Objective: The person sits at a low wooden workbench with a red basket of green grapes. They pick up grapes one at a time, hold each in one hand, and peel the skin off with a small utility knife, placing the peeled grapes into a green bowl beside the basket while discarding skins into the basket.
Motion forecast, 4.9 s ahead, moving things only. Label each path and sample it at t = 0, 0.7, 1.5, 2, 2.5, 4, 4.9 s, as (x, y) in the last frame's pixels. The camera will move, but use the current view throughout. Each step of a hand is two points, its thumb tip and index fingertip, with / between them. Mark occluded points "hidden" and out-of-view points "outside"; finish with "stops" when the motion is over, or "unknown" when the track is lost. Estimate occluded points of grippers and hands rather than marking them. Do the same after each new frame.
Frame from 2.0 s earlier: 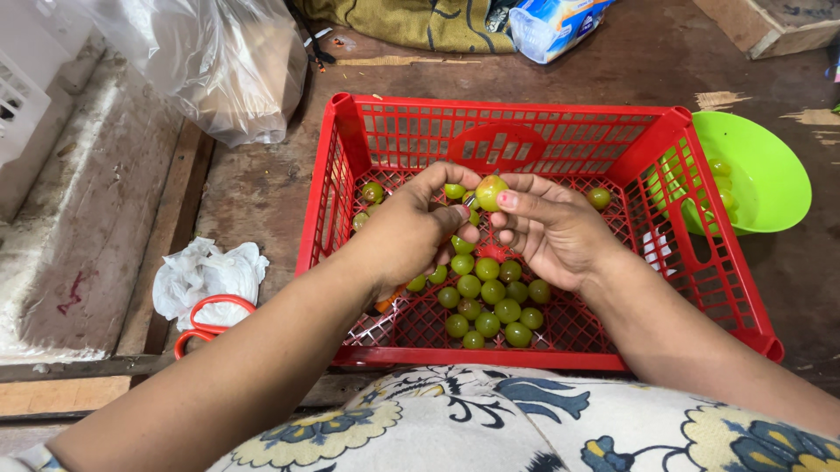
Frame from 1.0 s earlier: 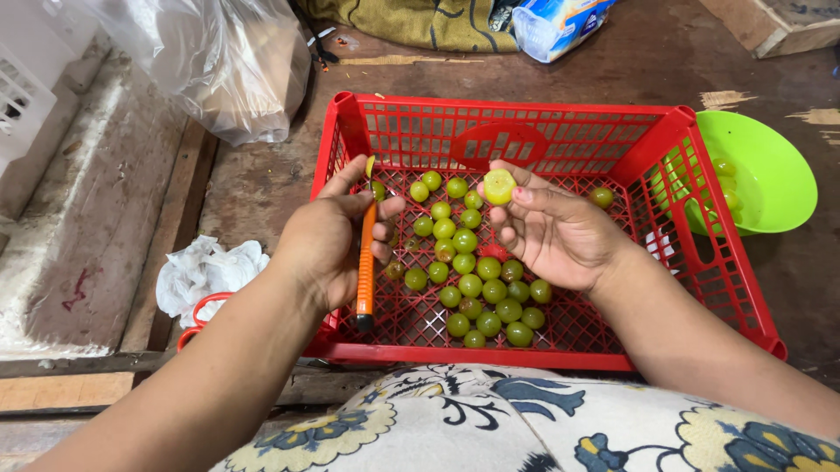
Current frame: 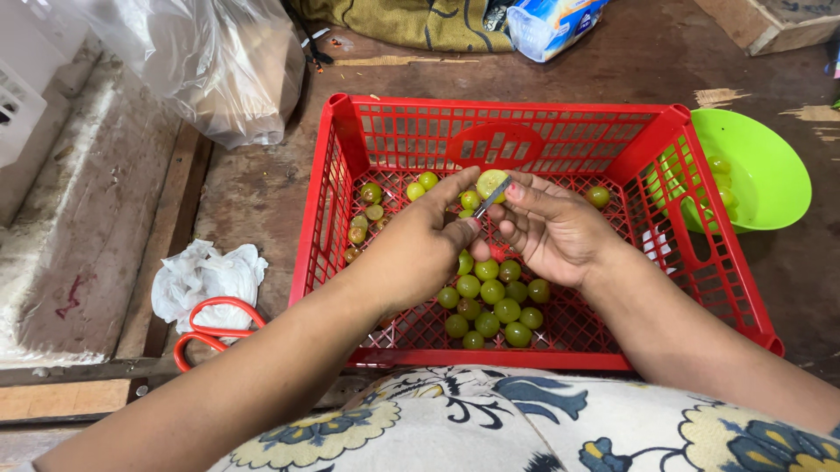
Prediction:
orange utility knife: (459, 233) (465, 224) (443, 243) (438, 247) (435, 263) (377, 275) (357, 259)
left hand: (476, 227)/(475, 171) (479, 218)/(490, 186) (476, 214)/(487, 187) (478, 208)/(493, 184) (451, 207)/(468, 184) (377, 201)/(409, 197) (365, 193)/(396, 190)
right hand: (515, 189)/(498, 179) (513, 185)/(498, 181) (519, 181)/(497, 181) (522, 181)/(495, 179) (522, 196)/(496, 191) (497, 200)/(490, 178) (461, 201)/(469, 183)

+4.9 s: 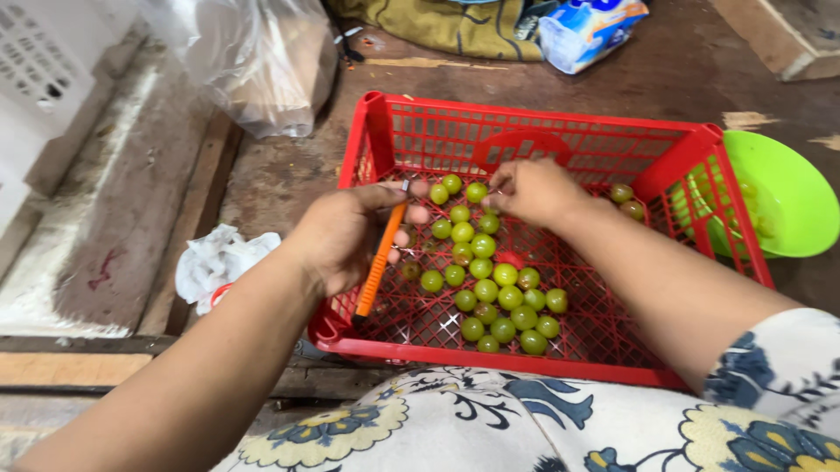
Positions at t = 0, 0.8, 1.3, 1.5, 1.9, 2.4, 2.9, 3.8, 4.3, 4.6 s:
orange utility knife: (382, 256) (381, 257) (443, 275) (446, 281) (453, 282) (447, 284) (447, 283) (404, 277) (392, 271) (386, 266)
green grape with brown blemish: (492, 203) (519, 179) (503, 194) (499, 193) (507, 185) (502, 184) (508, 176) (503, 200) (555, 197) (631, 149)
left hand: (396, 191)/(426, 191) (392, 187)/(429, 193) (469, 231)/(470, 190) (487, 229)/(492, 191) (493, 228)/(505, 189) (492, 219)/(507, 187) (492, 221)/(501, 189) (410, 207)/(412, 204) (399, 201)/(407, 200) (399, 203)/(413, 196)
right hand: (485, 207)/(494, 189) (541, 179)/(520, 168) (529, 203)/(508, 177) (526, 200)/(513, 177) (535, 194)/(526, 181) (531, 193)/(528, 177) (535, 188)/(525, 171) (531, 200)/(507, 181) (563, 196)/(553, 181) (648, 154)/(640, 117)

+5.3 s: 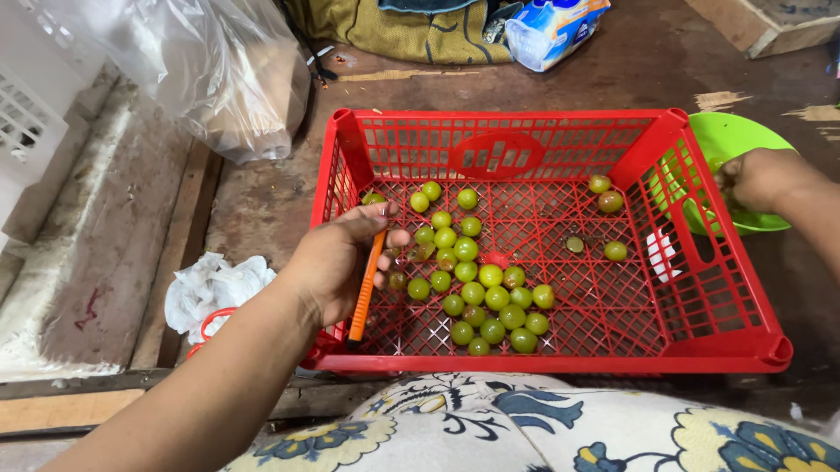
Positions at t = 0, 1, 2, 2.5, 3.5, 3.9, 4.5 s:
green grape with brown blemish: hidden hidden hidden (837, 86) outside hidden hidden
right hand: (706, 196)/(701, 182) (697, 177)/(693, 170) (715, 202)/(707, 186) (810, 84)/(808, 67) outside outside (774, 168)/(754, 142)

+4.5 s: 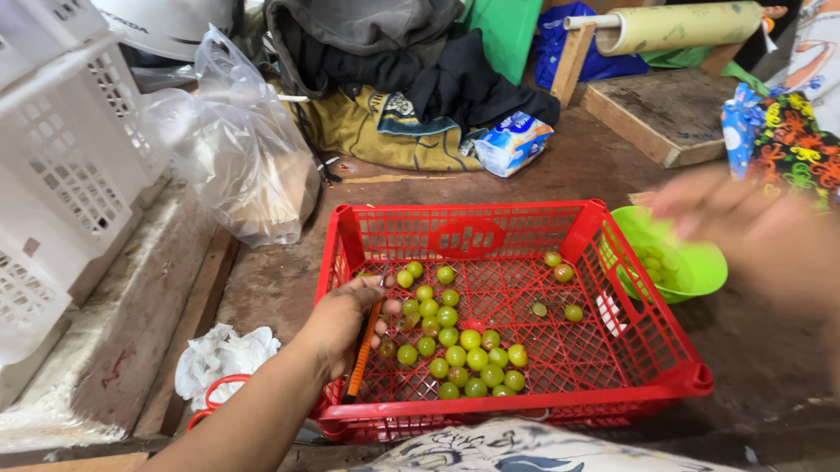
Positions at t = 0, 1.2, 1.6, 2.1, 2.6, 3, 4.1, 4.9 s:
orange utility knife: (366, 341) (446, 299) (480, 315) (464, 317) (461, 308) (424, 293) (459, 290) (459, 302)
green grape: (446, 274) (446, 274) (446, 274) (446, 274) (446, 274) (456, 242) (475, 285) (479, 276)
left hand: (376, 289)/(389, 284) (453, 310)/(450, 288) (486, 322)/(474, 283) (476, 321)/(458, 297) (468, 313)/(454, 291) (430, 299)/(418, 274) (466, 293)/(462, 281) (466, 302)/(466, 277)
right hand: (654, 235)/(642, 220) (645, 354)/(624, 326) (611, 334)/(591, 302) (548, 324)/(535, 308) (478, 263)/(461, 250) (479, 234)/(463, 221) (521, 277)/(502, 269) (523, 275)/(507, 260)

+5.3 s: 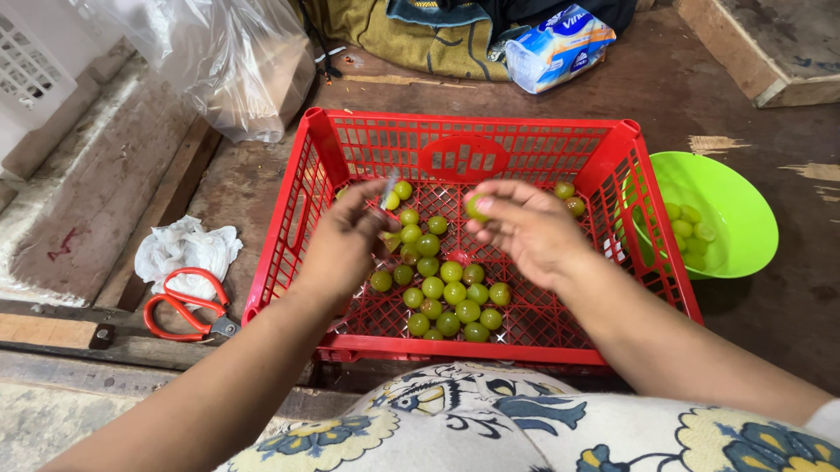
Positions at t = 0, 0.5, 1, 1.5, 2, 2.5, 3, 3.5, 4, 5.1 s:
orange utility knife: (377, 220) (288, 194) (299, 173) (293, 177) (294, 181) (293, 184) (303, 177) (298, 179) stops
green grape: (437, 224) (437, 224) (437, 224) (454, 195) (475, 207) hidden hidden hidden hidden hidden
green grape: (408, 218) (408, 218) (408, 218) (408, 218) (408, 218) (408, 218) (408, 218) (426, 171) (446, 184) (707, 181)
left hand: (382, 216)/(391, 184) (285, 159)/(290, 137) (302, 165)/(301, 140) (298, 164)/(301, 140) (297, 167)/(296, 138) (295, 166)/(297, 139) (305, 165)/(296, 132) (299, 162)/(293, 131) (299, 164)/(299, 136) (298, 166)/(300, 138)
right hand: (488, 198)/(482, 188) (703, 220)/(701, 198) (437, 233)/(407, 204) (459, 207)/(437, 158) (477, 205)/(461, 190) (715, 219)/(716, 193) (386, 203)/(388, 190) (434, 163)/(412, 151) (462, 180)/(443, 167) (695, 188)/(692, 169)

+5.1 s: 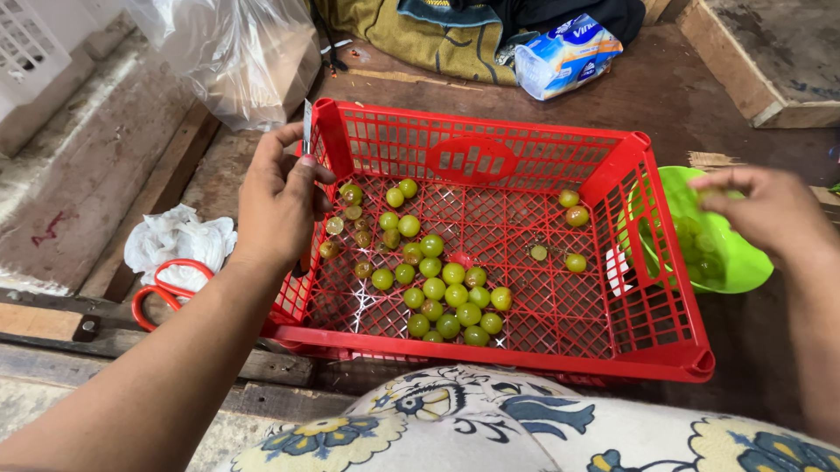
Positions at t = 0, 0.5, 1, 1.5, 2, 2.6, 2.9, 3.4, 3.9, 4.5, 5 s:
orange utility knife: (304, 177) (312, 170) (312, 164) (305, 170) (303, 171) (304, 171) (304, 171) (303, 172) (306, 171) (389, 181) (395, 224)
yellowish green grape: (407, 187) (407, 187) (418, 161) (463, 186) (477, 232) (477, 232) (477, 232) (477, 232) (477, 232) (477, 232) hidden
green grape: hidden hidden hidden hidden hidden hidden (711, 247) (710, 239) (710, 231) (489, 122) (413, 160)
left hand: (308, 160)/(311, 130) (316, 156)/(314, 127) (313, 151)/(314, 123) (308, 155)/(309, 129) (307, 155)/(310, 131) (308, 157)/(310, 132) (309, 154)/(310, 133) (309, 153)/(311, 133) (310, 152)/(313, 132) (389, 178)/(393, 127) (400, 217)/(395, 156)
right hand: (700, 203)/(697, 185) (426, 175)/(400, 165) (419, 160)/(405, 133) (475, 186)/(459, 175) (645, 185)/(640, 173) (702, 273)/(711, 247) (706, 264)/(718, 239) (691, 274)/(689, 262) (694, 236)/(699, 220) (517, 133)/(499, 109) (436, 160)/(417, 142)

